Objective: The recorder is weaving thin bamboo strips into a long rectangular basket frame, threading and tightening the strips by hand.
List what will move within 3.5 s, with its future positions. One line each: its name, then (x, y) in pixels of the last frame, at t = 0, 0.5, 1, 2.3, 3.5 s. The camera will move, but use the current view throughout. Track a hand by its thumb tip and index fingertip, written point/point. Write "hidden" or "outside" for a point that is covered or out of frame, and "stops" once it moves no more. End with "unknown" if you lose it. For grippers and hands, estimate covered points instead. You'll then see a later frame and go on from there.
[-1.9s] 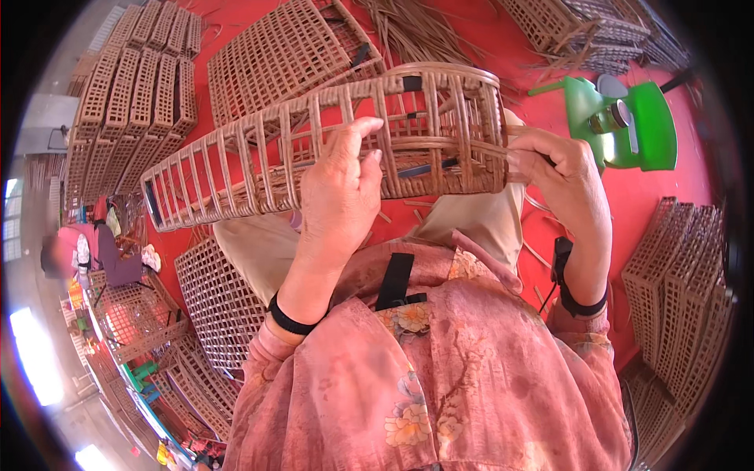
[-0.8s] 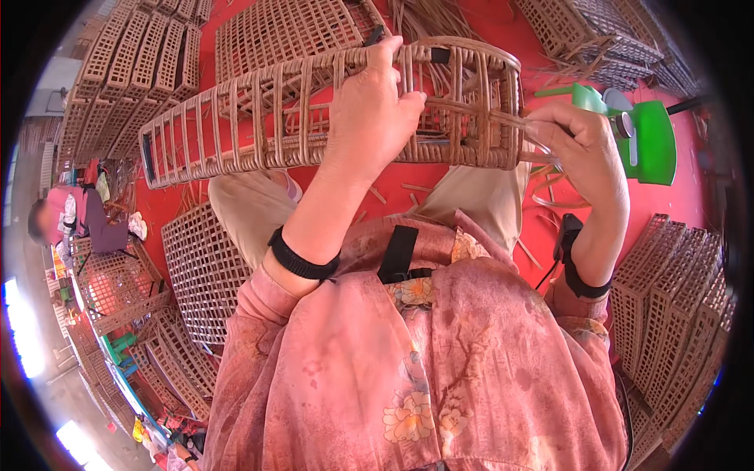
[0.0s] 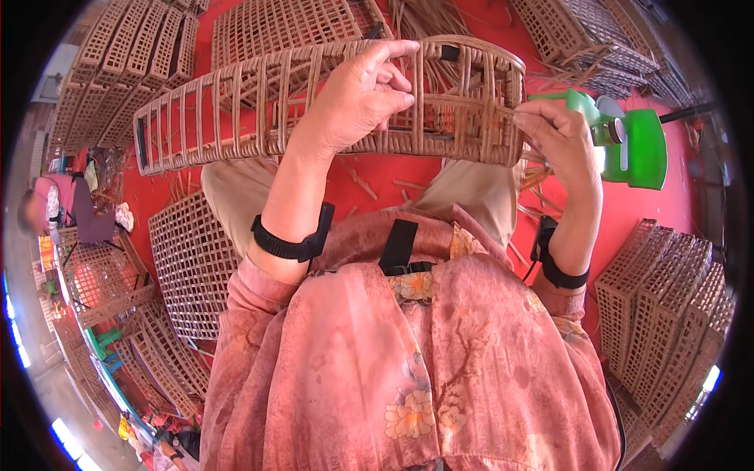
long rectangular woven basket frame: (324, 100) (322, 104) (318, 104) (305, 106) (290, 102)
thin brown bamboo weaving strips: (483, 104) (480, 104) (469, 105) (418, 112) (369, 108)
left hand: (414, 96)/(417, 50) (413, 93)/(422, 54) (397, 93)/(400, 66) (310, 111)/(313, 96) (250, 124)/(252, 113)
right hand: (517, 118)/(514, 117) (520, 117)/(517, 116) (517, 119)/(517, 113) (539, 138)/(536, 133) (526, 134)/(523, 129)

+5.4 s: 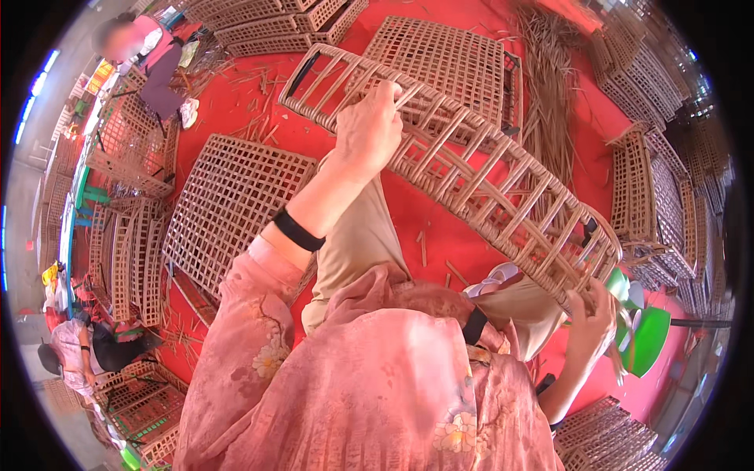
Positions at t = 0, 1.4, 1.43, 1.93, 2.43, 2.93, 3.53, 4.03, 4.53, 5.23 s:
long rectangular woven basket frame: (454, 159) (519, 163) (518, 162) (505, 170) (504, 173) (496, 168) (512, 173) (517, 192) (521, 209) (519, 187)
thin brown bamboo weaving strips: (477, 186) (457, 122) (442, 111) (482, 177) (467, 170) (430, 151) (405, 142) (322, 114) (308, 110) (565, 228)
left hand: (396, 114)/(393, 91) (419, 90)/(423, 72) (399, 76)/(402, 58) (466, 162)/(467, 157) (428, 139)/(439, 118) (393, 136)/(400, 130) (353, 115)/(365, 100) (190, 76)/(191, 70) (193, 48)/(194, 43) (548, 215)/(561, 206)
right hand: (578, 290)/(588, 287) (517, 145)/(523, 127) (480, 133)/(486, 115) (493, 191)/(499, 194) (489, 194)/(490, 190) (453, 168)/(464, 173) (437, 162)/(449, 143) unknown

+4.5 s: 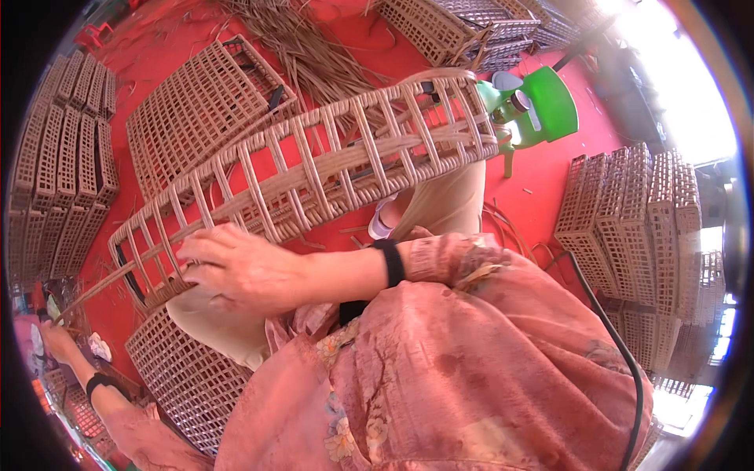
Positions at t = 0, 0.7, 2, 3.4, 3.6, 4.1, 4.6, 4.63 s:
long rectangular woven basket frame: (306, 174) (283, 164) (309, 154) (300, 149) (296, 163) (280, 168) (262, 175) (262, 175)
thin brown bamboo weaving strips: (147, 259) (356, 140) (361, 144) (331, 155) (318, 166) (276, 189) (314, 187) (311, 187)
left hand: (52, 322)/(49, 318) (327, 154)/(329, 135) (363, 195)/(348, 164) (428, 156)/(433, 135) (423, 178)/(433, 150) (368, 191)/(373, 167) (313, 216)/(301, 181) (310, 217)/(298, 181)
right hand: (216, 306)/(194, 276) (392, 144)/(392, 125) (384, 180)/(388, 148) (451, 150)/(454, 133) (452, 168)/(455, 148) (395, 183)/(396, 170) (351, 205)/(338, 180) (346, 206)/(332, 182)

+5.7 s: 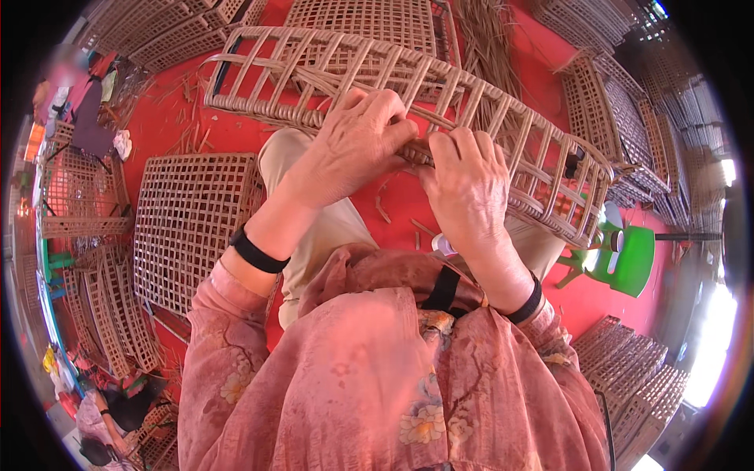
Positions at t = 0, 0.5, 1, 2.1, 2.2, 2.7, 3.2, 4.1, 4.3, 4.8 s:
long rectangular woven basket frame: (424, 115) (411, 105) (408, 105) (405, 95) (401, 92) (401, 97) (386, 95) (382, 90) (388, 91) (414, 110)
thin brown bamboo weaving strips: (418, 144) (374, 122) (353, 114) (295, 94) (291, 95) (236, 85) (219, 85) (235, 89) (240, 88) (292, 110)
left hand: (396, 160)/(410, 136) (364, 138)/(358, 94) (345, 135)/(358, 106) (281, 114)/(275, 94) (279, 112)/(273, 93) (219, 58)/(233, 78) (184, 67)/(191, 63) (192, 81)/(200, 75) (195, 83)/(204, 76) (209, 91)/(220, 85)
right hand: (433, 162)/(438, 153) (408, 156)/(411, 133) (371, 129)/(370, 116) (312, 109)/(310, 97) (311, 110)/(310, 96) (257, 104)/(252, 88) (242, 99)/(240, 87) (253, 104)/(250, 78) (255, 106)/(254, 82) (245, 141)/(246, 117)

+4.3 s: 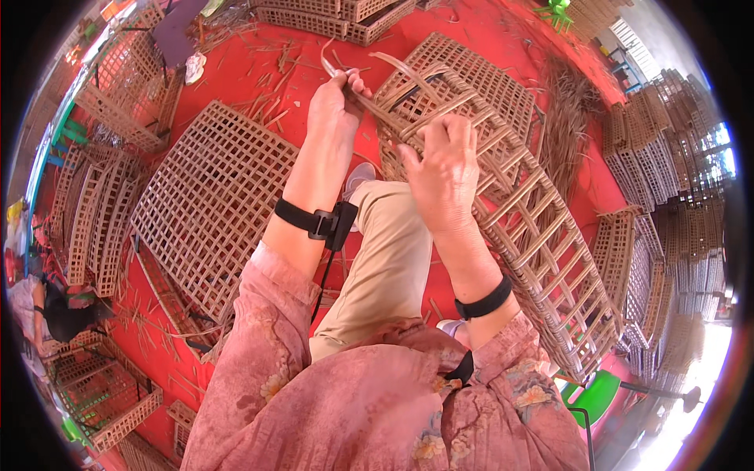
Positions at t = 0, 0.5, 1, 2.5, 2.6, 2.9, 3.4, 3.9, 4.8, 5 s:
long rectangular woven basket frame: (512, 210) (516, 230) (550, 285) (540, 266) (539, 260) stops
thin brown bamboo weaving strips: (377, 110) (402, 158) (587, 364) (523, 406) (530, 420) (574, 414) (554, 403) (558, 397) (575, 363) (575, 357)
left hand: (337, 72)/(350, 73) (343, 89)/(354, 90) (282, 70)/(260, 69) (572, 262)/(576, 241) (600, 327)/(616, 311) (568, 394)/(592, 387) (547, 393)/(542, 385) (562, 391)/(557, 383) (574, 357)/(581, 350) (573, 351)/(589, 345)
right hand: (406, 150)/(425, 131) (388, 183)/(403, 162) (613, 366)/(603, 364) outside (600, 449)/(608, 442) (578, 414)/(600, 407) (552, 415)/(567, 400) (555, 405)/(558, 399) (570, 372)/(567, 366) (575, 363)/(569, 358)

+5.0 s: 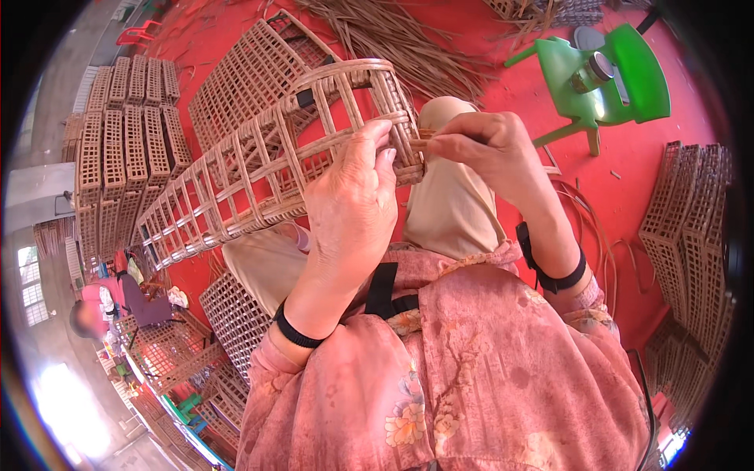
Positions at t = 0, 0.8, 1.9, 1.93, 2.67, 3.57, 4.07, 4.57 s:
long rectangular woven basket frame: (280, 165) (277, 167) (272, 169) (273, 169) (270, 173) stops
thin brown bamboo weaving strips: (419, 144) (391, 148) (345, 159) (344, 160) (316, 168) (311, 173) (304, 176) (298, 179)
left hand: (390, 154)/(385, 125) (332, 169)/(336, 155) (274, 189)/(265, 172) (273, 188)/(265, 172) (231, 208)/(227, 195) (220, 211)/(221, 203) (211, 214)/(207, 200) (225, 218)/(222, 199)
right hand: (438, 142)/(436, 143) (435, 141)/(443, 139) (444, 131)/(453, 130) (444, 131)/(453, 130) (447, 129)/(455, 127) (463, 121)/(470, 123) (448, 128)/(460, 127) (478, 125)/(485, 128)

